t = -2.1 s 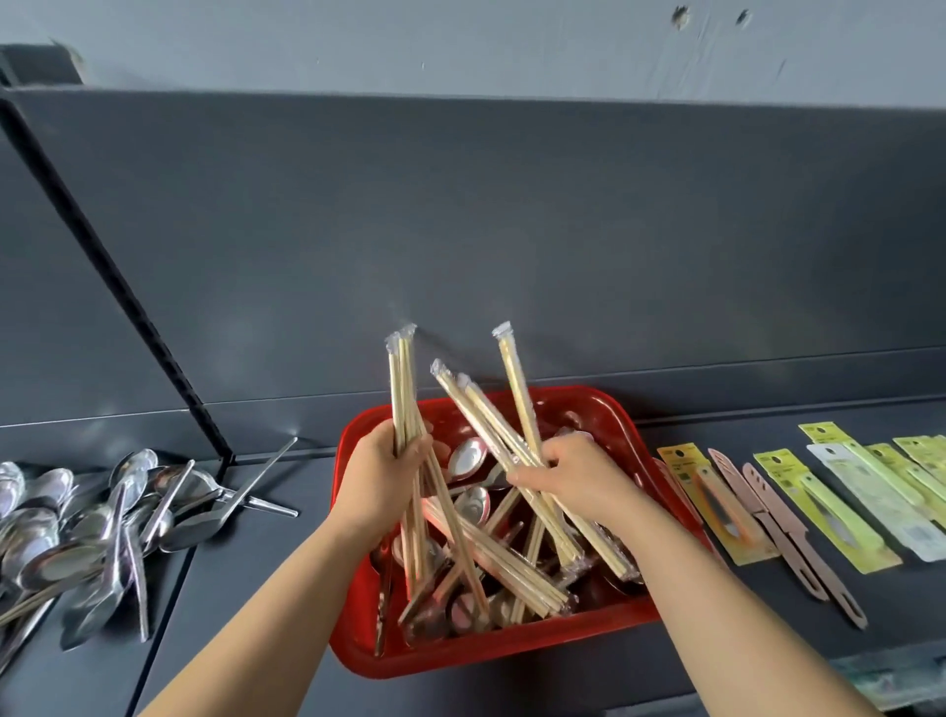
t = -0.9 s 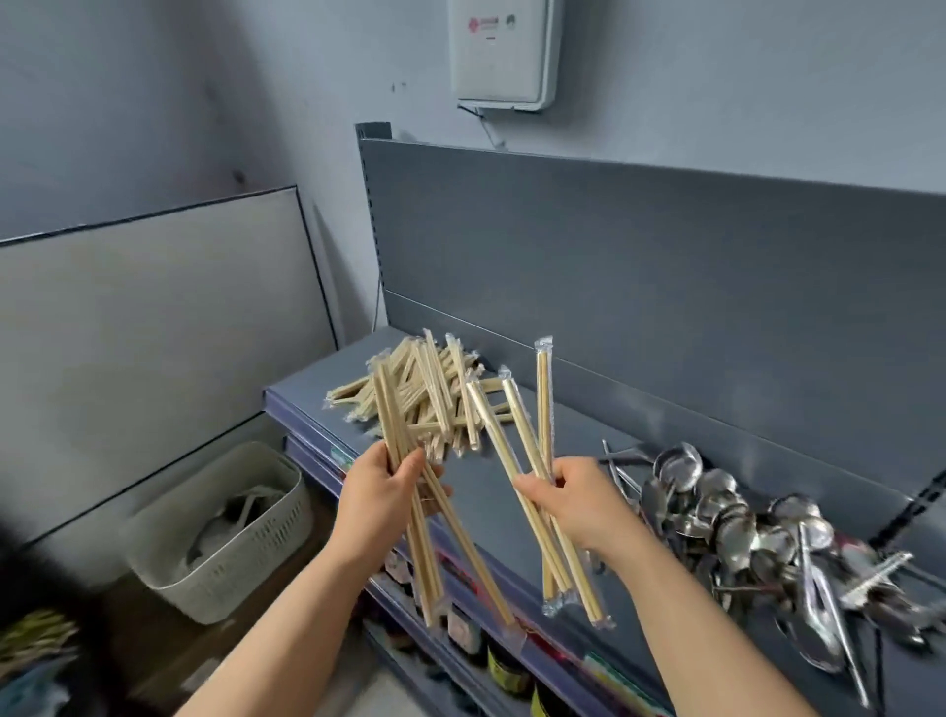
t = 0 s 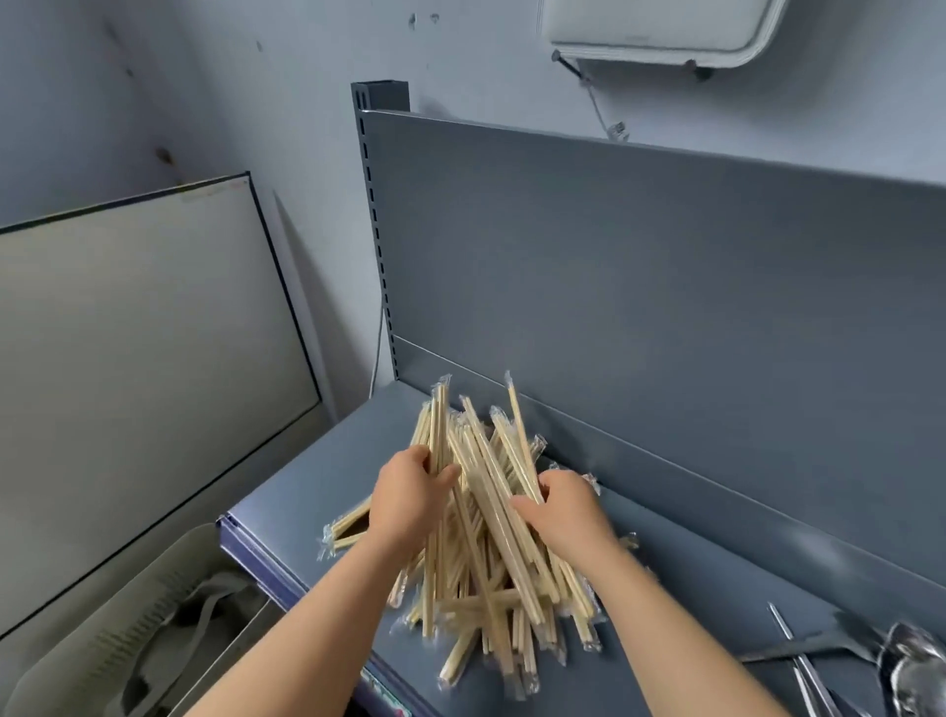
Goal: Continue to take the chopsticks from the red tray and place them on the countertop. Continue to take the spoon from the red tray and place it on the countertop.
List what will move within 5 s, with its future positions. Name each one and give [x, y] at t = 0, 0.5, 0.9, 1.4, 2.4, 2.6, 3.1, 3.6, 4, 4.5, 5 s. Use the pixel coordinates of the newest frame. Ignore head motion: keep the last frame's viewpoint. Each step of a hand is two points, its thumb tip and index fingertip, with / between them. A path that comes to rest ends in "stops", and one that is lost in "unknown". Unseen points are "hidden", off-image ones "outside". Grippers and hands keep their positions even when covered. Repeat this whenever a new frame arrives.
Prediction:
bunch of wrapped chopsticks: [440, 506] [438, 529] hidden hidden hidden hidden hidden hidden hidden hidden hidden
bunch of wrapped chopsticks: [538, 510] [496, 495] [502, 493] hidden hidden hidden hidden hidden hidden hidden hidden
left hand: [455, 462]/[433, 483] [469, 476]/[462, 439] [646, 636]/[653, 621] unknown
right hand: [512, 495]/[542, 511] [559, 522]/[573, 522] outside unknown

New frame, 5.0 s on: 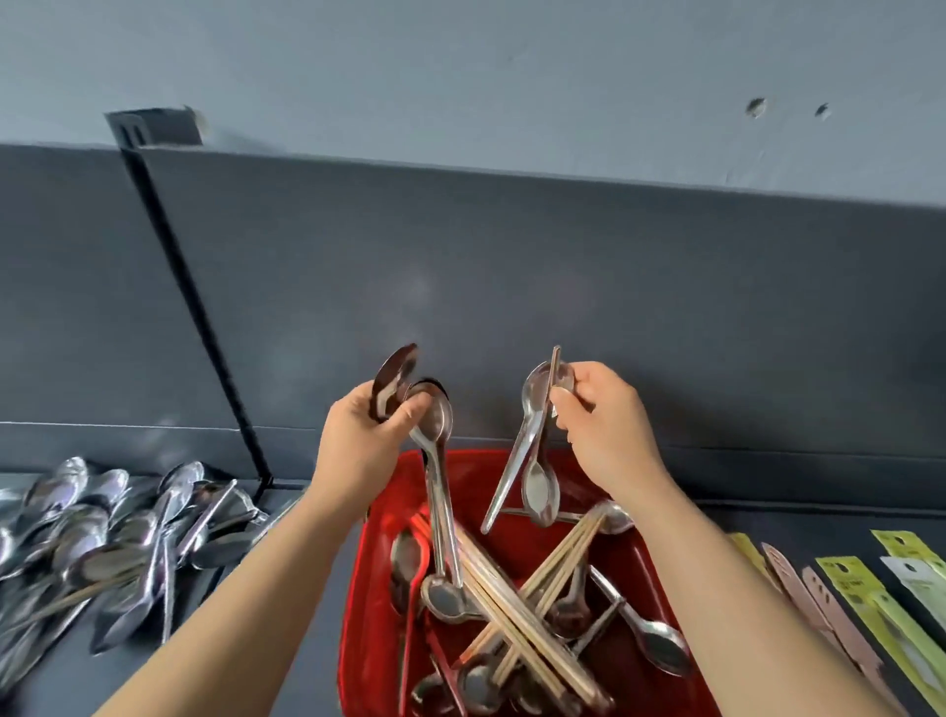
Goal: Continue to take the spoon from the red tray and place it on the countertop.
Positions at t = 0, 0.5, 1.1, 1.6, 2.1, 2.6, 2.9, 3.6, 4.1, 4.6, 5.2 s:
bunch of metal spoons: [427, 451] [96, 536] [67, 567] [70, 558] hidden hidden hidden hidden hidden hidden hidden
bunch of metal spoons: [538, 436] [185, 536] [131, 578] [136, 592] hidden hidden hidden hidden hidden hidden hidden
bunch of wrapped chopsticks: [510, 614] [510, 614] [510, 614] [510, 614] [510, 614] [529, 607] [498, 575] [505, 585] [478, 497] [76, 497] outside
bunch of wrapped chopsticks: [544, 584] [544, 584] [544, 584] [544, 584] [544, 584] [549, 591] [548, 574] [558, 570] [560, 483] [237, 422] outside
left hand: [426, 394]/[421, 403] [120, 485]/[107, 502] [87, 510]/[81, 520] [187, 486]/[186, 474] [479, 543]/[465, 524] [504, 553]/[454, 516] [472, 526]/[464, 520] [483, 524]/[474, 528] [465, 436]/[459, 452] [61, 435]/[61, 457] outside
right hand: [558, 387]/[548, 379] [249, 482]/[237, 485] [211, 541]/[217, 534] [357, 500]/[369, 484] [609, 572]/[604, 557] [575, 544]/[590, 561] [578, 538]/[582, 544] [554, 526]/[584, 543] [561, 430]/[581, 463] [256, 370]/[287, 420] outside

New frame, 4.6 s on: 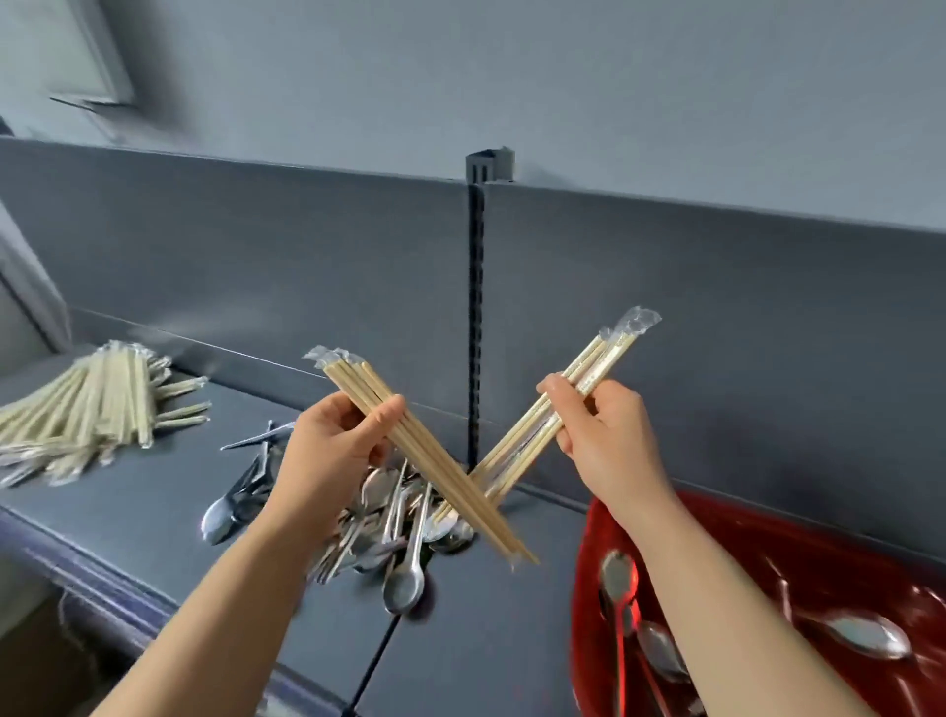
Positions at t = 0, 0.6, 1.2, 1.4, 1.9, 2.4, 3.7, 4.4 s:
bunch of wrapped chopsticks: [421, 451] outside [18, 373] [63, 378] [101, 386] [65, 356] hidden hidden
bunch of wrapped chopsticks: [544, 421] [96, 429] [139, 377] [151, 389] [146, 406] [148, 393] stops
left hand: [403, 399]/[401, 416] outside [0, 332]/[10, 346] [56, 338]/[56, 352] [115, 356]/[107, 337] [119, 375]/[129, 367] [689, 626]/[692, 612] [734, 620]/[715, 626]
right hand: [548, 378]/[565, 427] [73, 386]/[81, 423] [141, 347]/[139, 359] [154, 364]/[154, 372] [155, 376]/[168, 391] [166, 424]/[186, 420] outside [795, 642]/[847, 708]

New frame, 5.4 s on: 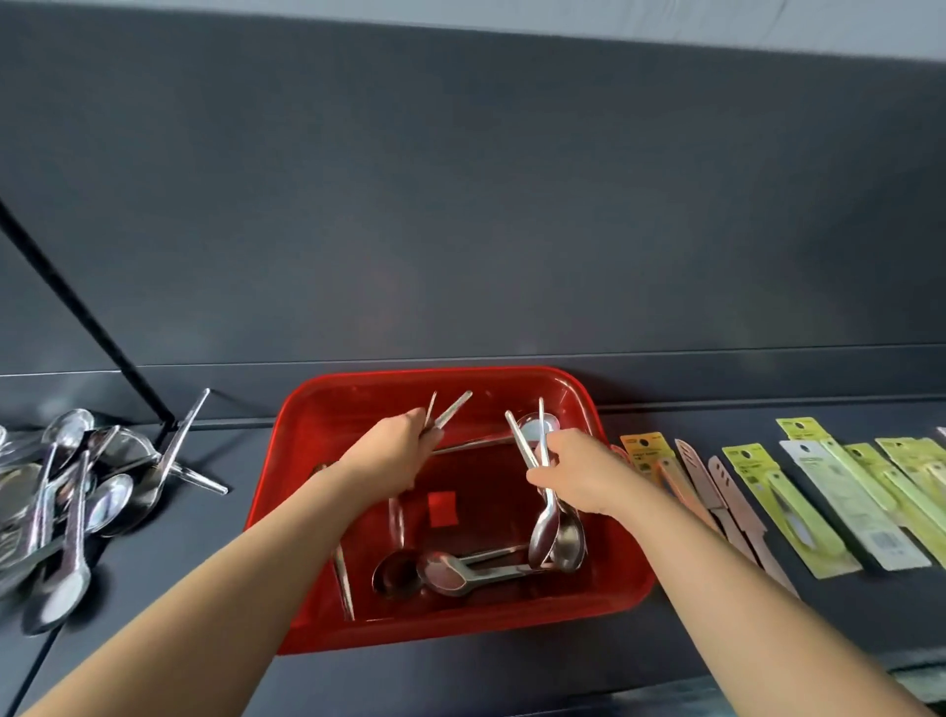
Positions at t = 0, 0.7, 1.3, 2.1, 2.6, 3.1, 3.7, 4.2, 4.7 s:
bunch of metal spoons: [414, 451] [381, 451] [263, 423] outside outside outside hidden hidden hidden
bunch of metal spoons: [547, 495] [522, 536] [437, 436] [82, 508] [73, 542] [28, 573] hidden hidden hidden
metal spoon: hidden hidden [360, 529] [360, 529] [360, 529] [360, 529] [388, 522] [380, 431] [271, 429]
metal spoon: hidden hidden [489, 565] [489, 565] [489, 565] [489, 565] [488, 565] [468, 502] [376, 489]
metal spoon: hidden hidden [356, 548] [356, 548] [356, 548] [356, 548] [356, 548] [356, 548] [378, 527]
left hand: [441, 431]/[422, 445] [412, 438]/[386, 463] [274, 390]/[273, 429] outside outside [170, 440]/[175, 412] [361, 512]/[384, 488] [367, 442]/[363, 435] [276, 440]/[282, 444]
right hand: [530, 471]/[550, 475] [503, 547]/[503, 528] [427, 432]/[439, 434] [107, 503]/[107, 503] [127, 511]/[145, 489] [285, 465]/[290, 441] [501, 558]/[485, 538] [487, 509]/[485, 525] [368, 537]/[400, 523]

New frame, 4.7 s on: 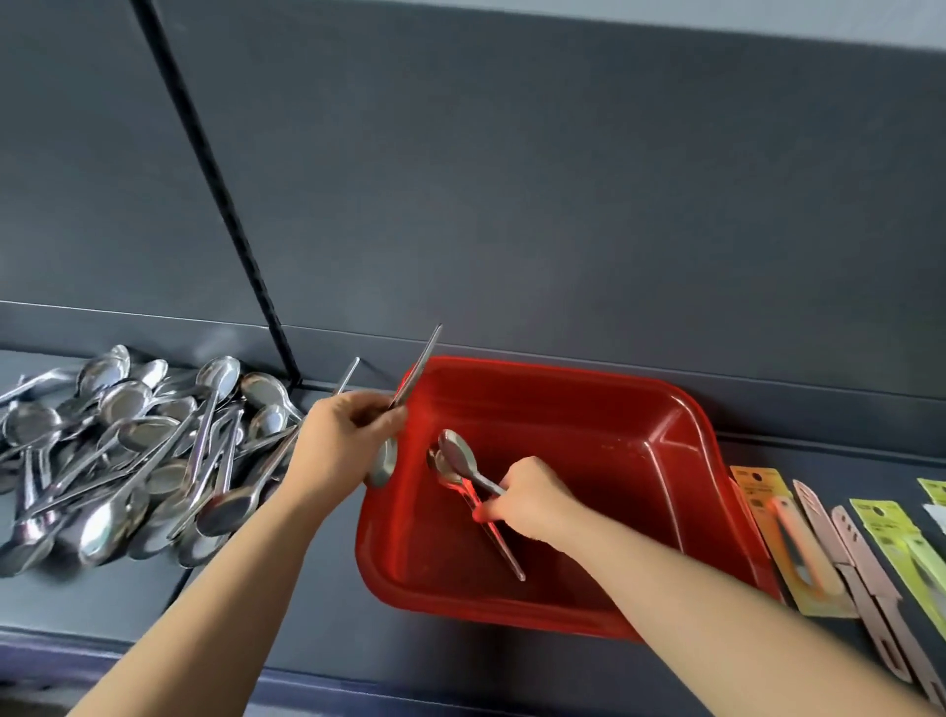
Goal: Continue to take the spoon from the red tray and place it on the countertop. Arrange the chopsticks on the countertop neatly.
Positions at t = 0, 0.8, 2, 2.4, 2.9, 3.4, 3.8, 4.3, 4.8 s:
metal spoon: [404, 399] [94, 418] hidden hidden hidden hidden hidden hidden hidden
metal spoon: [479, 473] [206, 384] hidden hidden hidden hidden hidden hidden hidden
metal spoon: [479, 510] [182, 399] hidden hidden hidden hidden hidden hidden hidden
left hand: [403, 411]/[409, 415] [100, 412]/[99, 419] outside outside outside outside outside outside outside
right hand: [468, 517]/[499, 510] [227, 410]/[236, 423] outside outside outside outside outside outside outside

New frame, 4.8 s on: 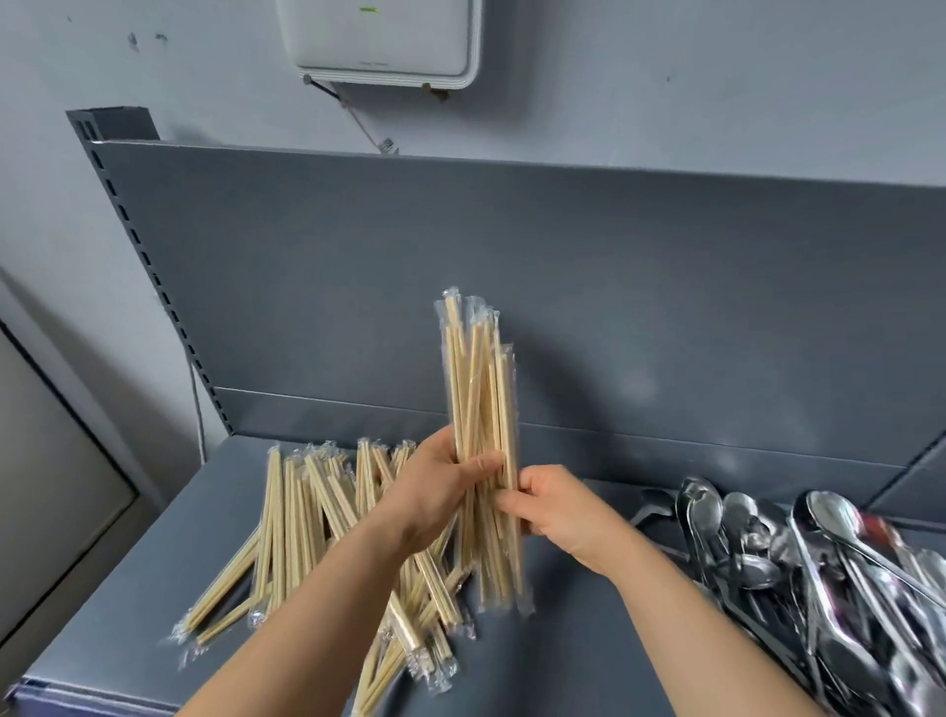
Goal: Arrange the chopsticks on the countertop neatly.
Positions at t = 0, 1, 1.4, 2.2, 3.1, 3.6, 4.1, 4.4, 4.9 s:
thick bundle of wrapped chopsticks: [482, 451] [589, 503] [603, 509] [534, 580] [503, 605] [482, 576] stops
handful of wrapped chopsticks: hidden hidden hidden [377, 556] [377, 556] [360, 558] [400, 569] [405, 573] [457, 566]
left hand: [495, 454]/[500, 443] [606, 542]/[598, 528] [616, 530]/[609, 521] [471, 550]/[448, 492] [377, 503]/[359, 463] [335, 518]/[314, 474] [344, 529]/[348, 479] [339, 551]/[357, 493] [344, 548]/[381, 525]
right hand: [488, 497]/[493, 511] [560, 444]/[556, 413] [569, 447]/[575, 427] [512, 485]/[522, 490] [479, 499]/[525, 485] [344, 541]/[383, 547] [385, 530]/[411, 528] [376, 537]/[413, 527] [411, 526]/[481, 520]

